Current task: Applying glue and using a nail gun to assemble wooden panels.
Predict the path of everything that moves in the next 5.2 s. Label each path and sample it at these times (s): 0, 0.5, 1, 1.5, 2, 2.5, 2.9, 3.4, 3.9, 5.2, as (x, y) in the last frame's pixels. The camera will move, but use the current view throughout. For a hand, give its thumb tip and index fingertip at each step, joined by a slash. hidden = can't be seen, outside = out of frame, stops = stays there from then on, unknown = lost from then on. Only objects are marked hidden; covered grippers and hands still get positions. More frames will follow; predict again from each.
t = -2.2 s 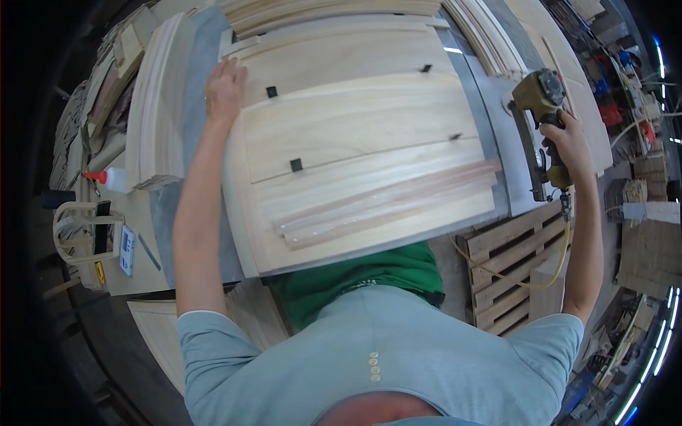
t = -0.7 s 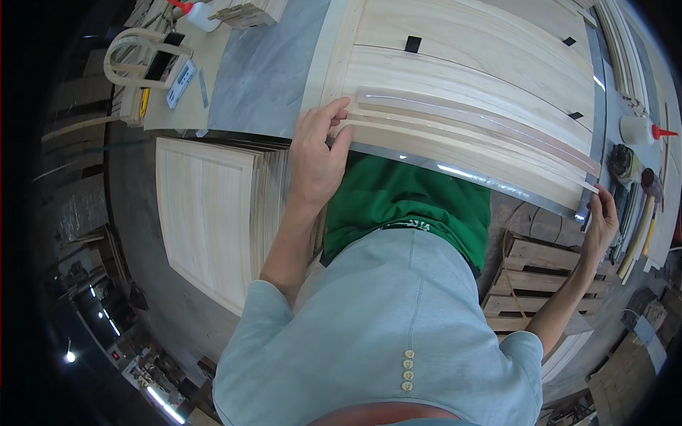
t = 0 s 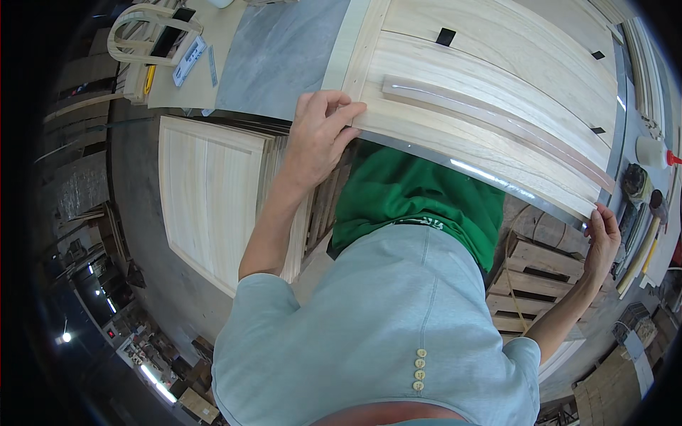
olive pneumatic nail gun: (635, 200) (635, 200) (635, 200) (635, 200) (629, 201) (643, 247) (616, 275) (608, 275) (590, 265) (413, 149)
thin wooden trim strip: (487, 147) (487, 148) (506, 170) (491, 171) (494, 172) (492, 167) (492, 163) (495, 162) (474, 156) (465, 141)
left hand: (351, 130)/(361, 105) (350, 131)/(362, 106) (506, 193)/(529, 180) (557, 206)/(563, 202) (558, 205)/(562, 203) (559, 208)/(563, 207) (559, 207)/(562, 205) (562, 207)/(564, 206) (395, 143)/(417, 120) (365, 121)/(370, 106)
right hand: (596, 211)/(593, 205) (594, 210)/(591, 205) (584, 203)/(580, 203) (589, 202)/(586, 200) (626, 200)/(637, 199) (644, 232)/(645, 238) (604, 277)/(605, 277) (595, 277)/(597, 279) (582, 270)/(587, 266) (425, 180)/(449, 159)

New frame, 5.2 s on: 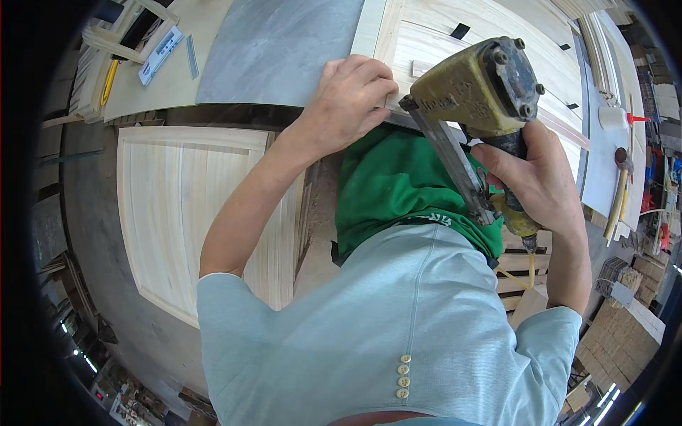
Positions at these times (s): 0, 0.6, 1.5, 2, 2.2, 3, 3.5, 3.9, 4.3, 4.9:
olive pneumatic nail gun: (482, 119) (482, 118) (548, 161) (591, 199) (613, 193) (604, 169) stops
thin wooden trim strip: (467, 127) (466, 131) (471, 149) stops
long thin wooden trim strip: (546, 118) (546, 118) (546, 118) (546, 118) (566, 116) (562, 119) (582, 119) (585, 124) (584, 113) (580, 119)
left hand: (381, 110)/(389, 93) (382, 109)/(390, 95) (384, 116)/(409, 69) (378, 115)/(403, 66) (375, 117)/(400, 65) (383, 103)/(388, 62) (423, 13)/outside (567, 68)/(583, 77) (565, 65)/(576, 70) (561, 69)/(573, 76)
right hand: (480, 152)/(488, 134) (481, 151)/(486, 128) (542, 183)/(545, 177) (588, 211)/(588, 208) (610, 199)/(609, 199) (581, 163)/(588, 152) (592, 191)/(595, 186) (569, 220)/(566, 216) (574, 200)/(571, 196) (566, 187)/(561, 185)

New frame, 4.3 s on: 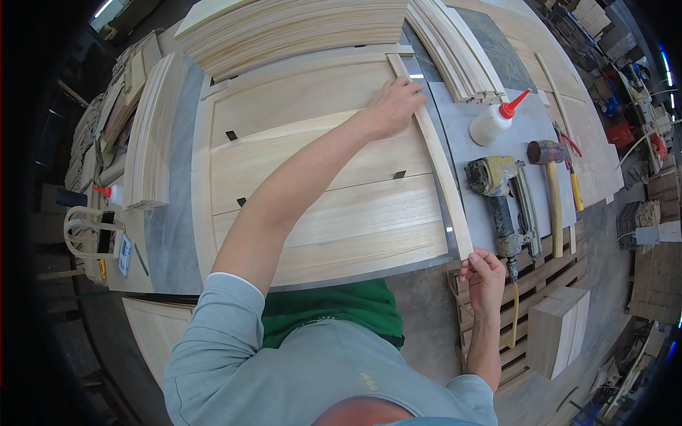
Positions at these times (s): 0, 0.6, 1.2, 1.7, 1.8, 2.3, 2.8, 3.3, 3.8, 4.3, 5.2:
olive pneumatic nail gun: (499, 198) (499, 198) (499, 198) (500, 190) (507, 186) (459, 73) (434, 64) (530, 225) (512, 304) (488, 279) (499, 181)
long thin wooden trim strip: (438, 155) (424, 166) (418, 158) (428, 153) (428, 155) (431, 149) (431, 152) (423, 164) (424, 168) (424, 168) (424, 153)
left hand: (405, 107)/(423, 101) (397, 120)/(419, 113) (399, 137)/(421, 127) (404, 138)/(425, 130) (404, 141)/(422, 133) (416, 151)/(425, 138) (417, 150)/(427, 137) (416, 181)/(442, 166) (432, 247)/(447, 228) (432, 248)/(446, 230) (436, 254)/(448, 231)
right hand: (473, 255)/(468, 252) (452, 250)/(448, 249) (462, 250)/(464, 240) (497, 201)/(516, 180) (504, 204)/(517, 187) (450, 67)/(458, 76) (417, 46)/(428, 55) (531, 225)/(534, 228) (506, 311)/(510, 308) (479, 291)/(488, 291) (495, 183)/(501, 188)

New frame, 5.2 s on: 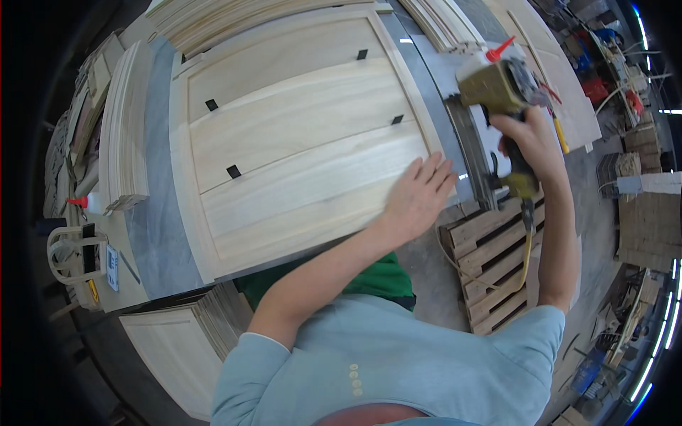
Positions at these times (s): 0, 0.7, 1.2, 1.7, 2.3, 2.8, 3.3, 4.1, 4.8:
olive pneumatic nail gun: (499, 117) (420, 30) (444, 63) (459, 92) (482, 146) (499, 178) (503, 111) (496, 136) (496, 136)
small black spacer: (233, 171) (233, 171) (233, 171) (233, 171) (233, 171) (233, 171) (234, 170) (234, 168) (206, 106)
small black spacer: (397, 119) (397, 119) (397, 119) (397, 119) (397, 119) (397, 119) (397, 119) (397, 120) (364, 64)
left hand: (441, 199)/(451, 175) (445, 202)/(453, 178) (443, 198)/(451, 176) (439, 199)/(450, 177) (435, 201)/(446, 185) (430, 201)/(440, 190) (263, 181)/(262, 159) (236, 173)/(233, 166) (213, 104)/(214, 106)
right hand: (496, 120)/(500, 125) (407, 16)/(418, 26) (436, 55)/(444, 63) (453, 86)/(461, 94) (478, 145)/(484, 149) (499, 178)/(503, 177) (503, 128)/(512, 112) (400, 119)/(398, 108) (363, 56)/(364, 53)

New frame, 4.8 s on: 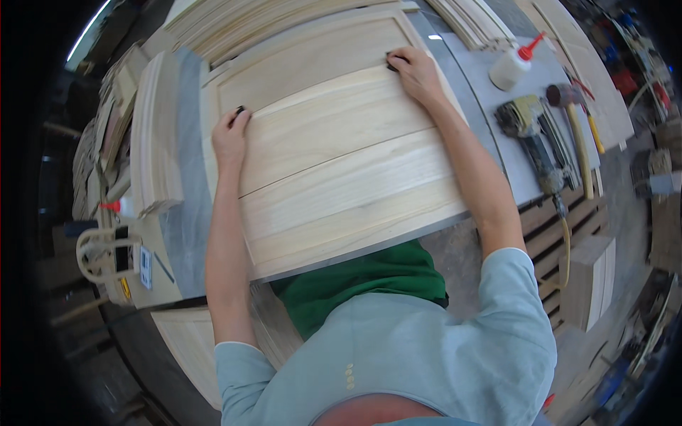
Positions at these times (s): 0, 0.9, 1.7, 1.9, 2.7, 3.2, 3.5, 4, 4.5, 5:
thin wooden trim strip: (364, 237) (364, 237) (364, 237) (364, 237) (364, 237) (364, 225) (368, 273) (289, 360) (283, 358) (277, 357)
long thin wooden trim strip: (445, 88) (445, 88) (445, 88) (445, 88) (445, 88) (450, 79) (447, 75) (144, 306) (190, 336) (190, 339)
framed pale wooden panel: (330, 126) (330, 126) (330, 126) (330, 126) (330, 126) (321, 122) (311, 142) (197, 338) (227, 361) (232, 365)
small black spacer: (237, 114) (200, 258) (206, 261) stops
small black spacer: (393, 66) (465, 99) (492, 175) stops
small black spacer: (241, 110) (203, 260) stops
small black spacer: (390, 59) (466, 98) (499, 171) (500, 173) hidden hidden hidden hidden hidden hidden
left hand: (243, 111)/(245, 113) (193, 253)/(190, 245) (208, 258)/(199, 248) (217, 254)/(210, 244) (249, 250)/(228, 232) (246, 215)/(238, 193) (242, 267)/(223, 242) (259, 413)/(250, 412) (277, 421)/(274, 421) (278, 421)/(275, 425)
right hand: (392, 57)/(392, 55) (463, 88)/(460, 78) (506, 174)/(508, 165) (506, 177)/(507, 168) (489, 159)/(500, 153) (487, 139)/(485, 132) (492, 169)/(489, 158) (211, 254)/(210, 237) (207, 309)/(206, 298) (211, 307)/(203, 293)

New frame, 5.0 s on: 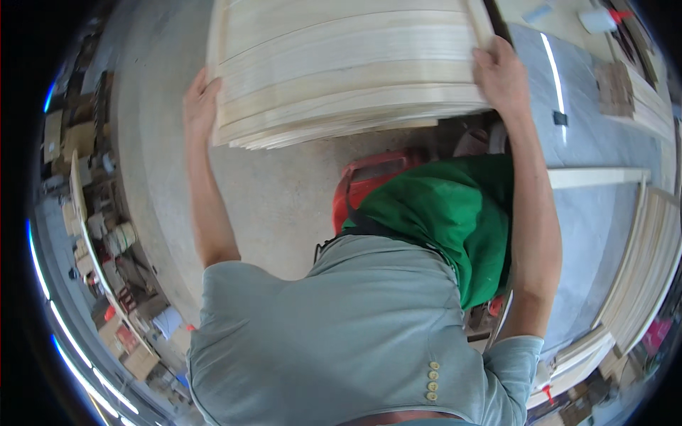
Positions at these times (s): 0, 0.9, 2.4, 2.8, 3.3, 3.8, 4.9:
long thin wooden trim strip: (480, 19) outside (519, 32) hidden hidden hidden hidden
framed pale wooden panel: (346, 27) (338, 21) (379, 20) outside stops
bunch of wide pale wooden boards: (664, 285) (664, 285) (664, 285) (664, 285) (658, 277) (659, 274) (613, 270)
left hand: (217, 80)/(205, 71) (227, 83)/(230, 81) (265, 37)/(246, 18) (603, 149)/(615, 143) outside/(681, 174) outside/(680, 182) (624, 189)/(626, 174)
right hand: (475, 52)/(489, 46) (485, 49)/(504, 40) (468, 107)/(498, 91) (594, 308)/(596, 299) (625, 341)/(623, 340) (628, 339)/(625, 339) (568, 348)/(568, 347)

